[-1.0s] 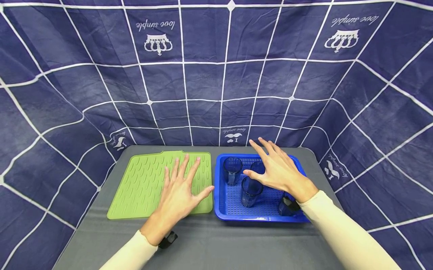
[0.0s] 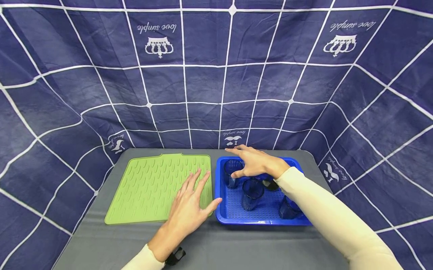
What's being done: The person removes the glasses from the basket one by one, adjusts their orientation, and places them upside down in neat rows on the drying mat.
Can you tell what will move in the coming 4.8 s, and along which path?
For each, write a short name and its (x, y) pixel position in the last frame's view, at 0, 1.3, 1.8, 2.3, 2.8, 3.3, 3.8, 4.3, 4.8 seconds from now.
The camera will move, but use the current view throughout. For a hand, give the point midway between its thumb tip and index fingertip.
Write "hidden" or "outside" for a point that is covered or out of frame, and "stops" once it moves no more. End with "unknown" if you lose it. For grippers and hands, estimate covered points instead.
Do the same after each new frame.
dark blue transparent drinking glass: (233, 173) (232, 176) (234, 173) (235, 167) (238, 159) (236, 159) (229, 159) (219, 161) (214, 163)
left hand: (213, 187) (219, 184) (220, 177) (220, 172) (220, 167) (221, 163) (218, 162) (209, 160) (203, 163)
right hand: (225, 163) (229, 176) (231, 173) (232, 166) (237, 159) (239, 158) (236, 158) (230, 159) (226, 163)

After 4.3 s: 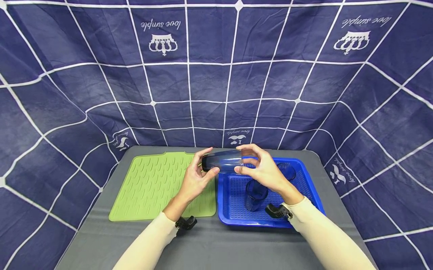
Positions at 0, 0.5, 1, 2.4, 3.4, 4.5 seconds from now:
dark blue transparent drinking glass: (223, 161) (218, 164) (211, 163) (189, 158) (171, 158) (158, 159)
left hand: (213, 160) (206, 163) (199, 161) (179, 155) (162, 154) (148, 153)
right hand: (234, 160) (230, 164) (229, 165) (241, 165) (247, 169) (254, 174)

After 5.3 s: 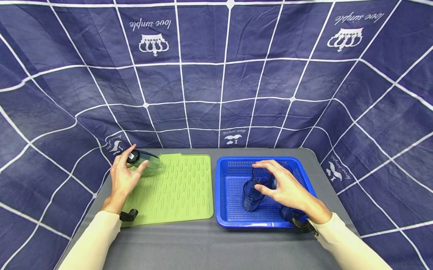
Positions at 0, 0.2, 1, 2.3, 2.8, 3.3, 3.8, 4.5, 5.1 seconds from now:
dark blue transparent drinking glass: (144, 161) (142, 161) (137, 161) (137, 164) (137, 165) stops
right hand: (252, 178) (252, 179) (252, 182) (249, 193) stops

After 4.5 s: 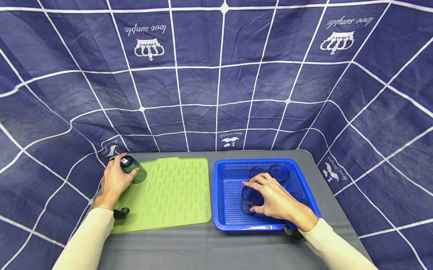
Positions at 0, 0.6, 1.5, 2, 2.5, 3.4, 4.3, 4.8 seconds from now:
dark blue transparent drinking glass: (252, 199) (251, 197) (251, 191) (248, 187) (244, 187) (234, 180) (226, 178) (224, 179)
left hand: (125, 162) (126, 160) (145, 161) (166, 164) (185, 171) (207, 178) (215, 176) (214, 179)
right hand: (245, 198) (246, 196) (246, 191) (247, 187) (247, 186) (243, 182) (238, 177) (236, 178)

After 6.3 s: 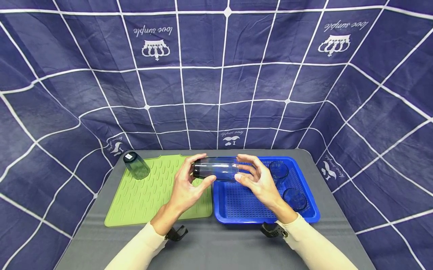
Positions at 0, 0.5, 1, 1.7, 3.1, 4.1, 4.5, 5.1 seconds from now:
dark blue transparent drinking glass: (216, 169) (205, 165) (194, 163) (184, 164) (170, 159) (166, 162) (167, 162) (169, 162)
left hand: (207, 167) (196, 164) (186, 162) (175, 161) (163, 154) (161, 156) (162, 156) (166, 156)
right hand: (235, 168) (239, 166) (244, 167) (255, 167) (281, 180) (285, 197) stops

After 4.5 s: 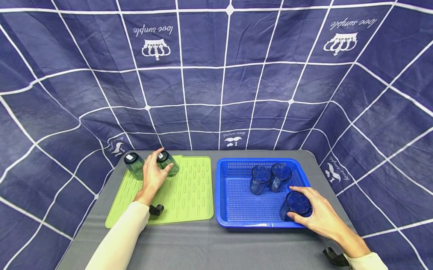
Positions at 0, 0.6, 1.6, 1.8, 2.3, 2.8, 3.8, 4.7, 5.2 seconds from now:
dark blue transparent drinking glass: (295, 206) (295, 206) (289, 204) (289, 201) (286, 196) (284, 192) (277, 181) (262, 176) (254, 175)
left hand: (163, 157) (166, 157) (168, 157) (168, 156) (168, 156) (168, 155) (175, 152) (189, 158) (203, 165)
right hand: (287, 204) (287, 204) (284, 200) (284, 198) (281, 193) (280, 188) (275, 177) (264, 170) (260, 168)

